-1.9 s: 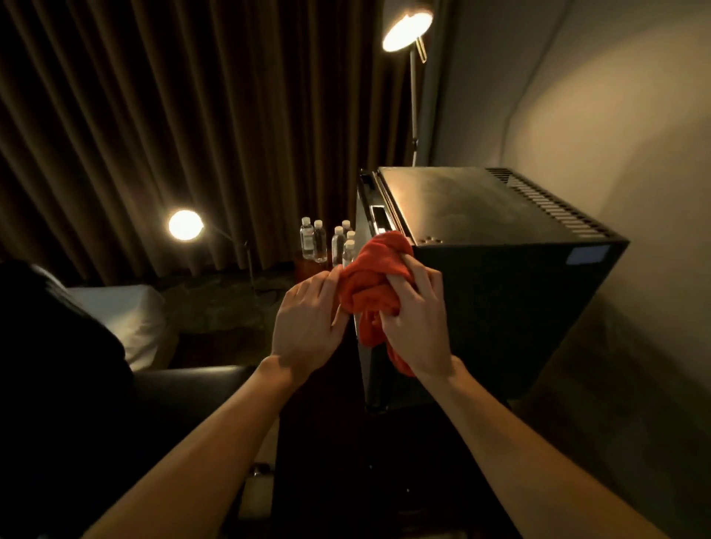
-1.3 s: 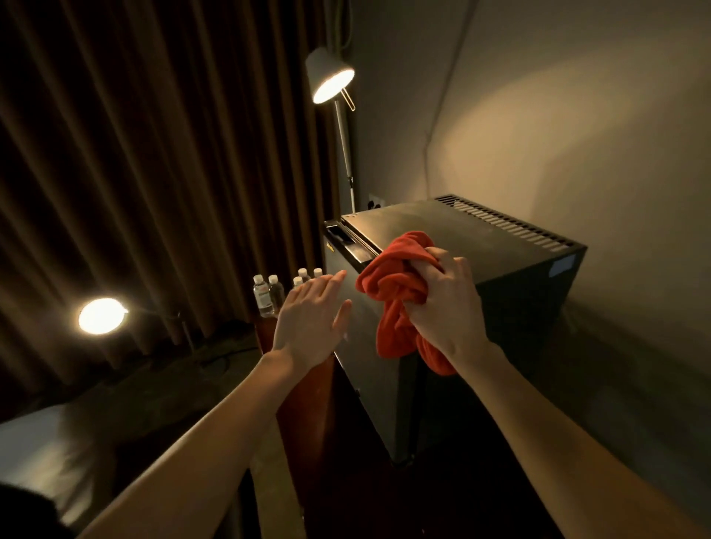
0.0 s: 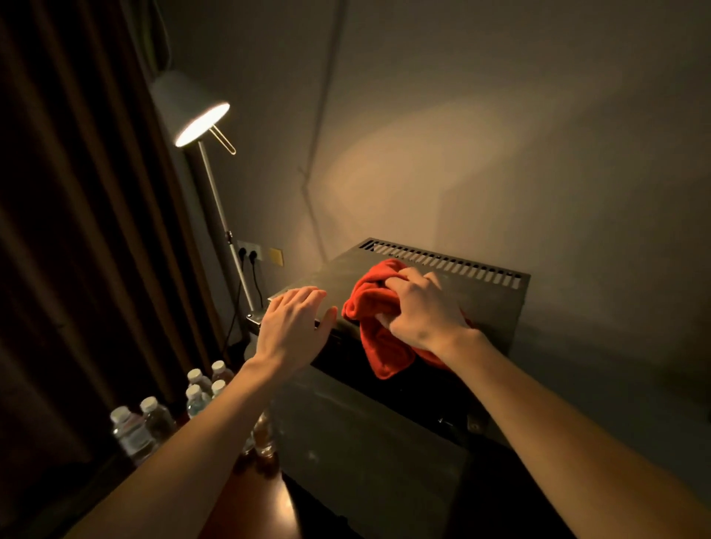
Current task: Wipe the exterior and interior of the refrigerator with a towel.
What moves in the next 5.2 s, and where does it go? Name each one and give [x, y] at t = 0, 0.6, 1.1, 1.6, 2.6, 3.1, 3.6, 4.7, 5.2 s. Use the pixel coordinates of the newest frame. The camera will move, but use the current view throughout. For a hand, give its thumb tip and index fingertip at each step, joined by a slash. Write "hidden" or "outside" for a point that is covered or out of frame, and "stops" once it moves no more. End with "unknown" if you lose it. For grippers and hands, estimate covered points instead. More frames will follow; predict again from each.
red towel: [383, 315] [378, 333] [299, 296] [261, 274] [264, 285] [231, 319] [253, 333] [297, 350] [311, 314]
left hand: [334, 310]/[323, 297] [334, 327]/[326, 307] [275, 278]/[275, 270] [244, 260]/[255, 260] [244, 278]/[258, 277] [227, 301]/[244, 294] [243, 312]/[262, 302] [276, 322]/[295, 305] [281, 325]/[304, 313]
right hand: [380, 315]/[383, 288] [370, 337]/[369, 303] [295, 294]/[298, 271] [257, 271]/[264, 256] [251, 292]/[253, 279] [223, 331]/[229, 318] [247, 341]/[249, 336] [275, 373]/[286, 363] [303, 319]/[312, 320]

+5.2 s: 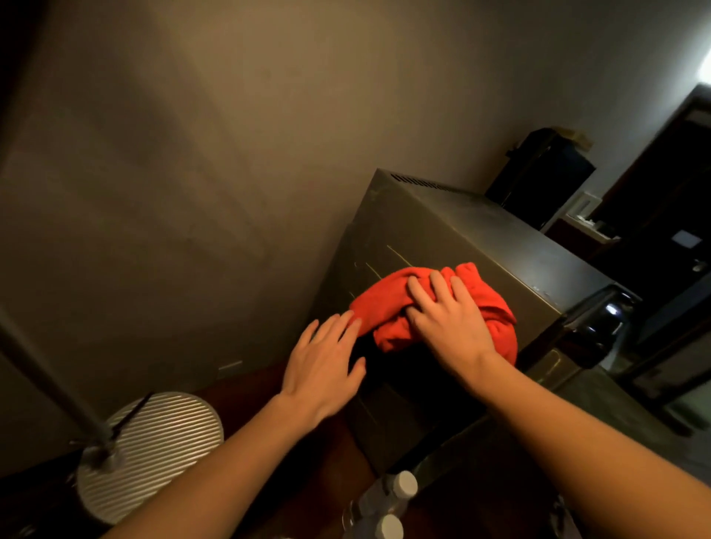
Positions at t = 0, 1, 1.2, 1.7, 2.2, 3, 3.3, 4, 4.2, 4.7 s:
red towel: [433, 309] [393, 326] [393, 243] [379, 359] [396, 332] [365, 351] [355, 365] [316, 341] [333, 360] [329, 329]
left hand: [363, 361]/[357, 319] [338, 349]/[329, 313] [334, 350]/[325, 313] [322, 367]/[314, 331] [333, 381]/[322, 346] [324, 402]/[317, 367] [320, 403]/[312, 370] [302, 393]/[297, 363] [308, 388]/[304, 356] [306, 393]/[303, 360]
right hand: [427, 323]/[426, 316] [373, 351]/[372, 342] [370, 254]/[365, 245] [354, 371]/[351, 360] [387, 368]/[388, 356] [357, 370]/[357, 366] [368, 404]/[353, 385] [315, 350]/[309, 336] [324, 380]/[318, 370] [325, 341]/[321, 333]

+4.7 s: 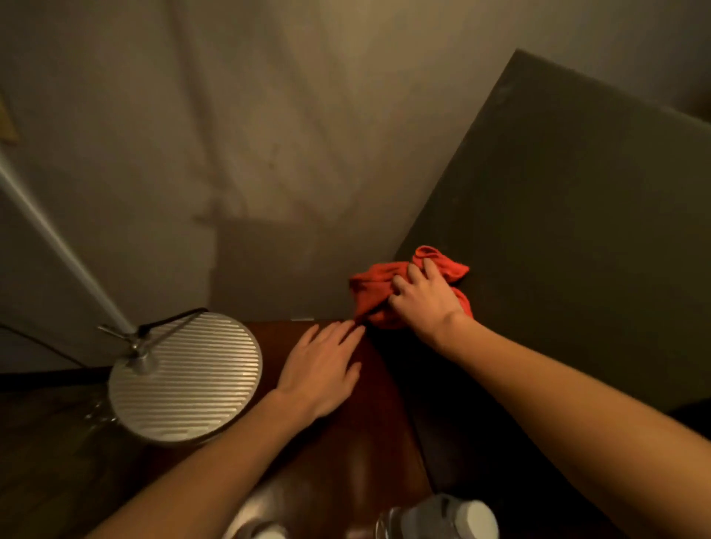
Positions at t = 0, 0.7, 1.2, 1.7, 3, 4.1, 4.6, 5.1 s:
red towel: [407, 287] [539, 401] [675, 303] outside [654, 487] [545, 519] outside hidden
left hand: [363, 356]/[366, 315] [445, 398]/[460, 343] [499, 410]/[517, 334] [541, 424]/[553, 347] [542, 453]/[552, 377] [501, 435]/[505, 356] [599, 466]/[595, 335] unknown
right hand: [398, 299]/[396, 291] [525, 450]/[519, 433] outside/[675, 338] outside/[686, 458] outside/[628, 537] outside/[509, 532] outside unknown

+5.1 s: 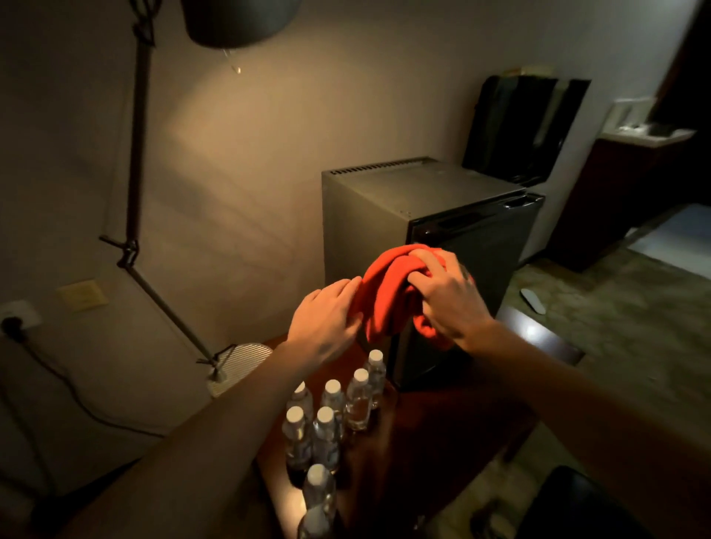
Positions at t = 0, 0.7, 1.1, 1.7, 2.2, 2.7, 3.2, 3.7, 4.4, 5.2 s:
red towel: [400, 291] [433, 290] [455, 273] [487, 299] [463, 305] [461, 337] [442, 367] [445, 366] [442, 332] [444, 336]
mini refrigerator door: [472, 272] [472, 272] [472, 272] [472, 272] [472, 272] [472, 272] [472, 272] [472, 272] [472, 272] [497, 287]
left hand: [362, 312]/[361, 273] [412, 278]/[401, 263] [428, 271]/[403, 272] [445, 292]/[427, 285] [436, 287]/[425, 283] [439, 314]/[421, 308] [449, 353]/[415, 318] [447, 355]/[416, 323] [425, 310]/[416, 291] [434, 302]/[414, 290]
right hand: [428, 296]/[412, 283] [453, 297]/[442, 287] [478, 260]/[477, 262] [506, 298]/[502, 291] [472, 295]/[471, 298] [471, 335]/[467, 331] [449, 354]/[437, 340] [441, 349]/[424, 333] [452, 253]/[452, 229] [450, 258]/[458, 238]

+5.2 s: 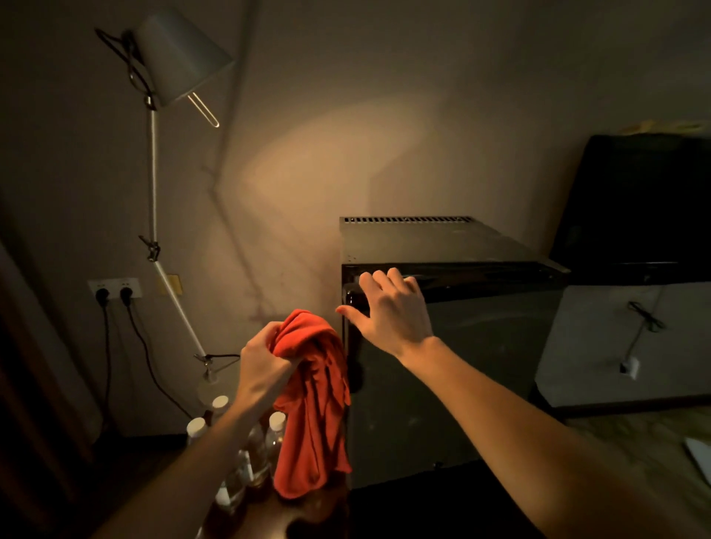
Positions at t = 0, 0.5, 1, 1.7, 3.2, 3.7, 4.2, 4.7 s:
red towel: [311, 395] [330, 473] outside outside [492, 510] [463, 508] [418, 488] [385, 461]
mini refrigerator door: [450, 372] [459, 431] [484, 485] [532, 532] outside [485, 475] stops
left hand: [308, 350]/[301, 332] [323, 398]/[321, 373] [331, 529]/[314, 490] [364, 523]/[351, 489] [512, 464]/[495, 434] [473, 467]/[461, 445] [388, 463]/[375, 443] [353, 449]/[349, 419]
right hand: [342, 307]/[368, 289] [313, 429]/[316, 364] [358, 536]/[333, 484] outside/[383, 494] [580, 517]/[588, 506] outside/[482, 466] [434, 461]/[419, 430] [346, 462]/[351, 416]

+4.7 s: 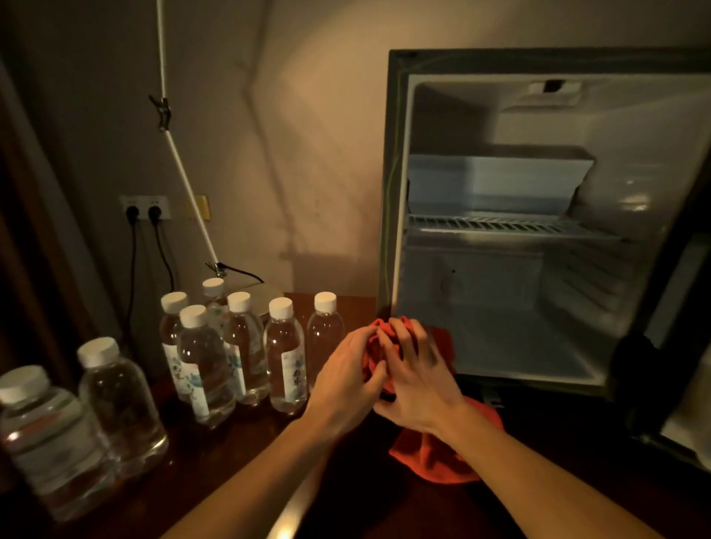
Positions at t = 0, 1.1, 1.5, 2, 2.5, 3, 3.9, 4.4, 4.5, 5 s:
red towel: [431, 395] [420, 363] [430, 337] [411, 237] [467, 222] [481, 214] [627, 248] [648, 292] [662, 264] [602, 341]
left hand: [384, 363]/[382, 322] [363, 312]/[352, 263] [356, 303]/[346, 256] [367, 276]/[356, 228] [390, 241]/[383, 190] [421, 245]/[419, 207] [536, 244]/[530, 196] [526, 283]/[518, 236] [524, 278]/[516, 233] [526, 298]/[519, 259]
right hand: [374, 389]/[385, 329] [395, 334]/[388, 301] [407, 264]/[387, 240] [403, 168]/[384, 145] [485, 109]/[469, 67] [470, 118]/[465, 45] [690, 143]/outside [687, 182]/outside [705, 145]/outside [605, 272]/[665, 237]

